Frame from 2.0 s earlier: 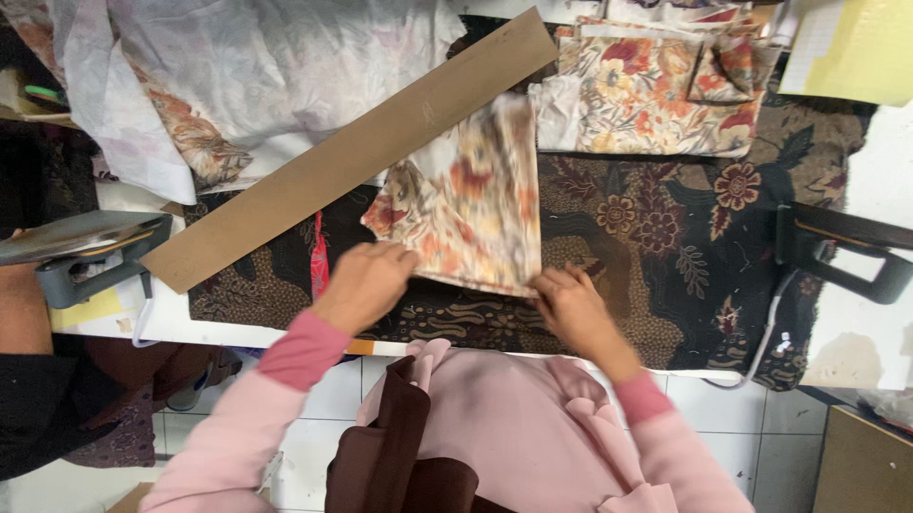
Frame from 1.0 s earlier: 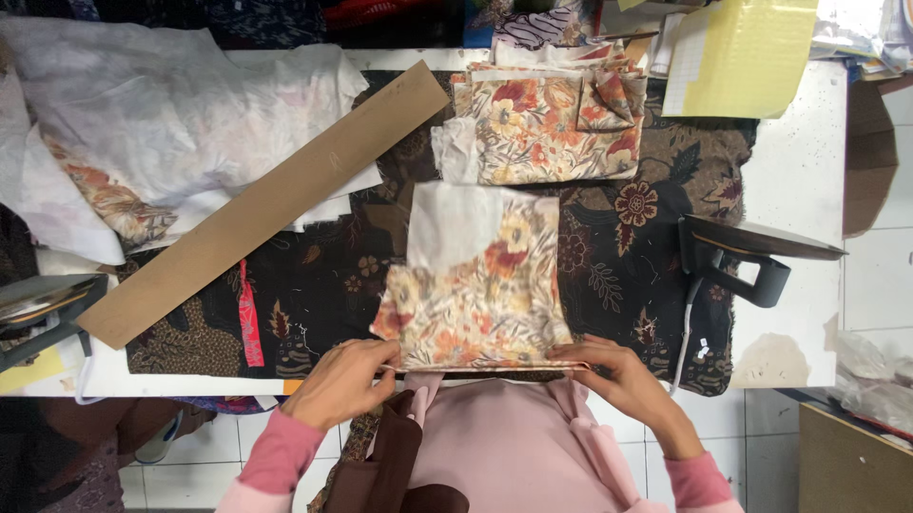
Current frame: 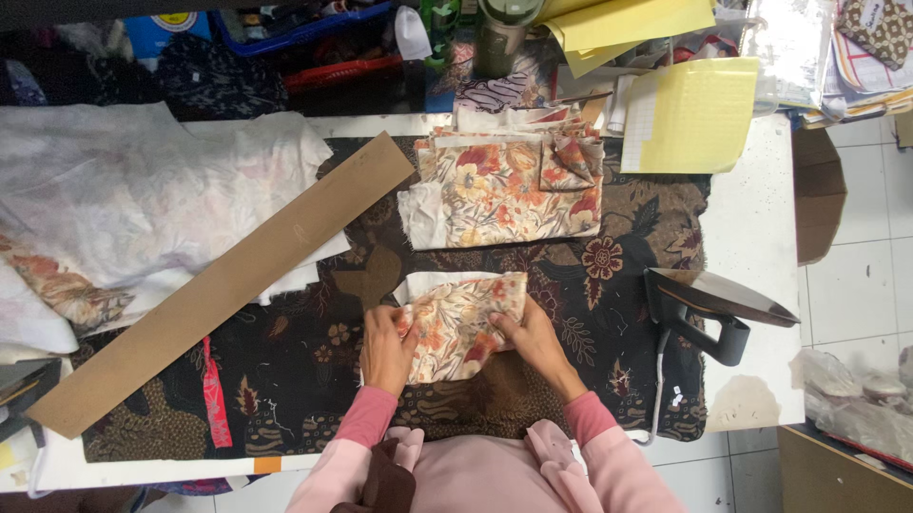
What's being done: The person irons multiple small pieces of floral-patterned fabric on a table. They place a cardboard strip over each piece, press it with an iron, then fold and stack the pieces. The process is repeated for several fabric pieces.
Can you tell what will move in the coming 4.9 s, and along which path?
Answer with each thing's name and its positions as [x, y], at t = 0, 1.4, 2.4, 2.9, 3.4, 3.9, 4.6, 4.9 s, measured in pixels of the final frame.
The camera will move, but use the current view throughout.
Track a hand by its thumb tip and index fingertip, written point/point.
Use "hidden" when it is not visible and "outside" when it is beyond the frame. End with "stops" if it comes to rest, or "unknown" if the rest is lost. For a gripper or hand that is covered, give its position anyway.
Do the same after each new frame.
long brown cardboard strip: [228, 282] [228, 282] [228, 282] [200, 283] [135, 246] stops
floral fabric piece: [459, 325] [507, 163] [504, 159] [531, 161] stops
floral fabric piece: [154, 200] [154, 200] [154, 200] [154, 200] [180, 204] [184, 179] [446, 240] [455, 267]
left hand: [417, 327]/[396, 318] [460, 153]/[439, 116] [408, 217]/[407, 197] [217, 249]/[199, 207] [241, 274]/[226, 239] [139, 262]/[138, 240] [234, 360]/[249, 337] [304, 375]/[322, 356]
right hand: [494, 315]/[504, 297] [580, 142]/[595, 91] [494, 157]/[507, 129] [296, 226]/[286, 202] [294, 232]/[284, 225] [249, 126]/[258, 116] [652, 317]/[645, 296] [600, 361]/[591, 341]

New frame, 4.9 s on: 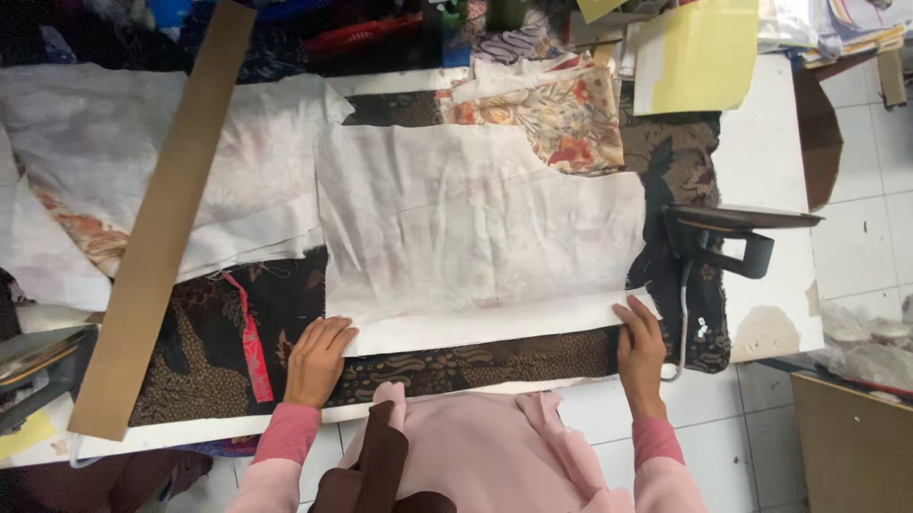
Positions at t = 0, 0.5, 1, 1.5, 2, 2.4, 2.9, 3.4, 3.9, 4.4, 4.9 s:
long brown cardboard strip: [165, 217] [165, 217] [154, 230] [450, 300] [454, 321] [469, 319] [474, 316] [473, 311] [478, 315] [451, 315] [455, 314]
left hand: [335, 349]/[352, 330] [340, 361]/[329, 337] [166, 256]/[137, 219] [423, 326]/[441, 294] [460, 339]/[460, 305] [435, 323]/[373, 318] [437, 325]/[379, 313] [438, 325]/[381, 310] [436, 328]/[385, 309] [416, 356]/[413, 331] [415, 358]/[424, 333]
right hand: [626, 327]/[617, 307] [622, 345]/[609, 318] [512, 280]/[510, 257] [621, 259]/[615, 245] [629, 298]/[660, 280] [619, 312]/[619, 287] [605, 326]/[602, 297] [606, 326]/[603, 298] [610, 328]/[610, 300] [660, 312]/[629, 295] [626, 333]/[618, 309]

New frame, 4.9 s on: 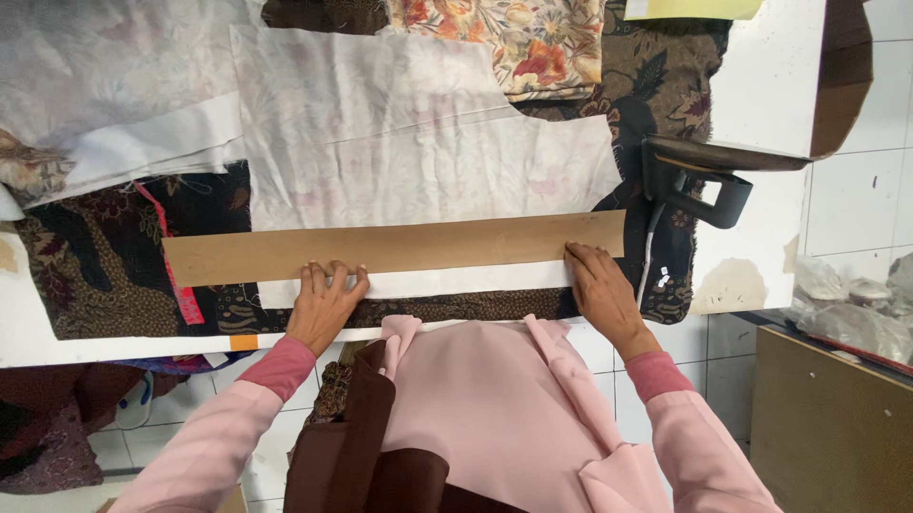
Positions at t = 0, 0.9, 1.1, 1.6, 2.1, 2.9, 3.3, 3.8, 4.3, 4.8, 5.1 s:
steel iron with dark handle: [710, 174] [710, 174] [710, 174] [710, 174] [710, 174] [710, 174] [710, 174] [646, 227] [597, 266] [563, 273] [556, 268]
floral fabric piece: [414, 157] [416, 158] [414, 161] [414, 164] [415, 166] [432, 165] [430, 168] [433, 159] [430, 157] [425, 156] [423, 155]
left hand: [345, 292]/[354, 266] [356, 278]/[358, 267] [373, 275]/[361, 270] [383, 283]/[369, 270] [372, 261]/[370, 249] [492, 261]/[496, 226] [490, 262]/[493, 230] [491, 261]/[497, 225] [487, 262]/[493, 227] [482, 261]/[490, 228] [471, 264]/[467, 234]
right hand: [573, 277]/[568, 251] [531, 293]/[554, 258] [551, 277]/[553, 258] [552, 261]/[560, 252] [551, 258]/[564, 250] [578, 253]/[591, 249] [654, 227]/[685, 224] [642, 261]/[666, 241] [585, 289]/[603, 273] [547, 305]/[558, 286] [539, 297]/[553, 282]

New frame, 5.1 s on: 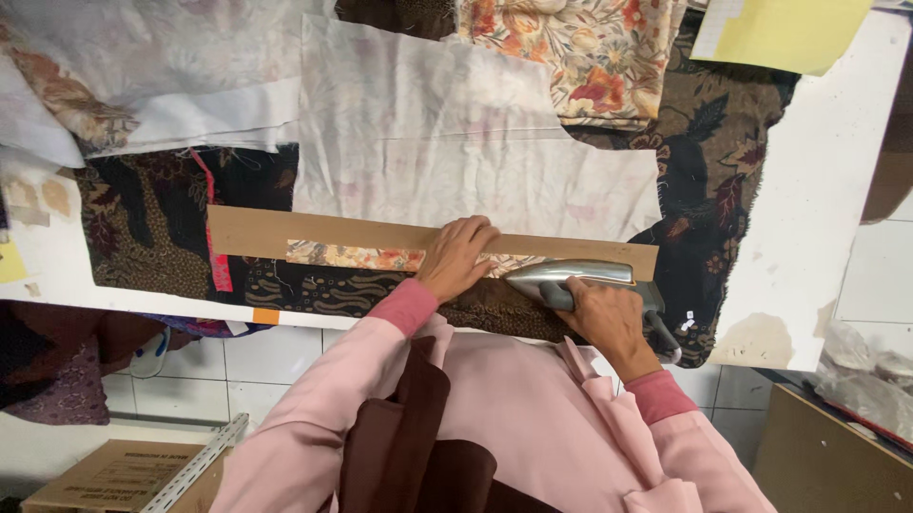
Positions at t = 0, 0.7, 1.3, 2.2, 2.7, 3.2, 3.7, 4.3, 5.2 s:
steel iron with dark handle: [578, 282] [573, 281] [569, 277] [480, 277] [479, 276] [477, 270] [414, 271] [414, 270] [347, 262]
floral fabric piece: [462, 150] [457, 146] [450, 147] [439, 145] [437, 140] [437, 142] [436, 140] [439, 146] [438, 149]
left hand: [492, 265]/[494, 235] [416, 268]/[401, 253] [407, 260]/[394, 217] [351, 280]/[335, 232] [333, 273]/[323, 244] [328, 258]/[324, 245] [317, 261]/[318, 240] [295, 243]/[290, 236] [288, 220]/[293, 213]
right hand: [555, 308]/[573, 295] [553, 308]/[570, 293] [544, 290]/[570, 283] [455, 304]/[469, 288] [450, 297]/[467, 283] [440, 280]/[469, 277] [379, 295]/[398, 285] [378, 283]/[397, 270] [320, 276]/[323, 275]

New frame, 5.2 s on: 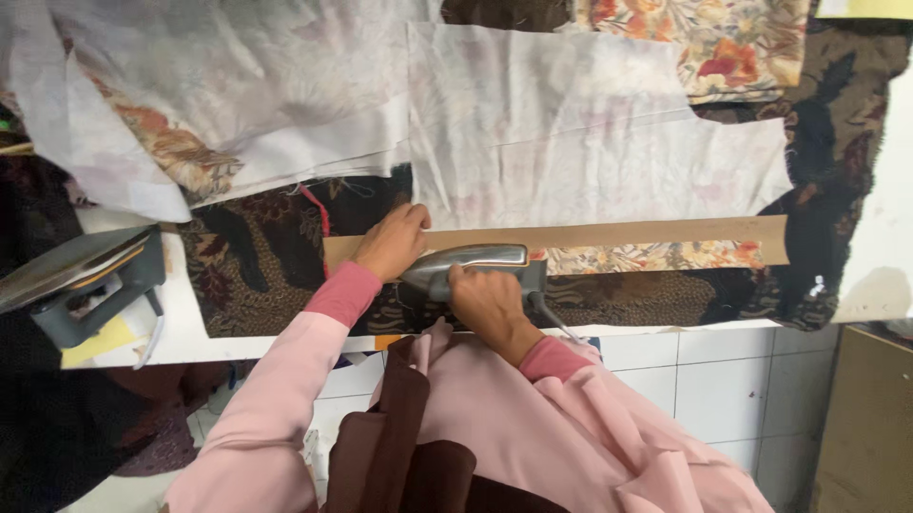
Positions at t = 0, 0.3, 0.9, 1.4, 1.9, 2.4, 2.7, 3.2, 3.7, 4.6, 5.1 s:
long brown cardboard strip: [556, 242] [556, 242] [544, 239] [533, 234] [319, 105] [322, 129] stops
steel iron with dark handle: [471, 269] [509, 280] [868, 173] stops
floral fabric piece: [578, 145] [568, 154] [574, 155] [574, 153] [575, 158] [497, 157] [471, 159] [457, 163] [452, 162] [615, 170] [576, 227]
left hand: [419, 233]/[422, 226] [460, 233]/[460, 218] [522, 237]/[515, 229] [520, 229]/[511, 223] [286, 174]/[270, 164] [405, 211]/[430, 224] [424, 254]/[407, 219] [425, 292]/[435, 274] [415, 278]/[426, 263] [533, 253]/[547, 235] [529, 312]/[533, 286]
right hand: [461, 286]/[464, 285] [497, 312]/[506, 289] [876, 192]/[878, 187] [721, 250]/[724, 257] [713, 235]/[717, 234] [445, 258]/[441, 240] [507, 271]/[502, 253] [541, 289]/[524, 268] [519, 272]/[519, 258] [833, 259]/[848, 250] [662, 307]/[660, 304]

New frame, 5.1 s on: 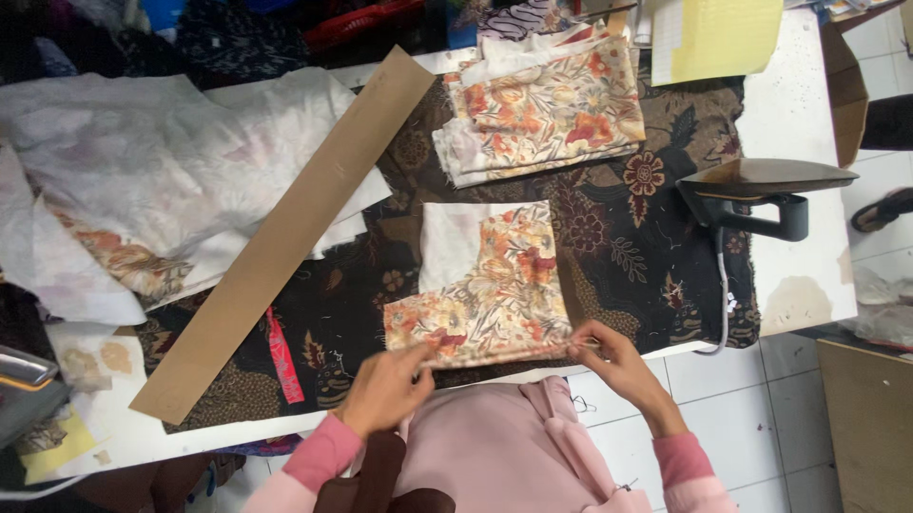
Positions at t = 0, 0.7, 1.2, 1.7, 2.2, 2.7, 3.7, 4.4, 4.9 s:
floral fabric piece: [482, 288] [480, 265] [471, 265] [551, 118] [557, 118] [550, 106] [550, 106] [550, 106] hidden
floral fabric piece: [193, 174] [193, 174] [193, 174] [193, 174] [193, 174] [193, 174] [206, 164] [256, 157] [468, 138]
left hand: [429, 370]/[433, 346] [435, 247]/[411, 215] [429, 244]/[423, 233] [487, 108]/[474, 89] [567, 135]/[547, 82] [373, 193]/[361, 158] [274, 223]/[271, 216] [182, 221]/[168, 198] [230, 278]/[241, 251]
right hand: [569, 350]/[570, 348] [531, 246]/[566, 220] [532, 250]/[545, 239] [626, 79]/[648, 65] [572, 102]/[589, 51] [515, 121]/[517, 98] [342, 168]/[327, 155] [334, 148]/[322, 118] [680, 159]/[662, 132]

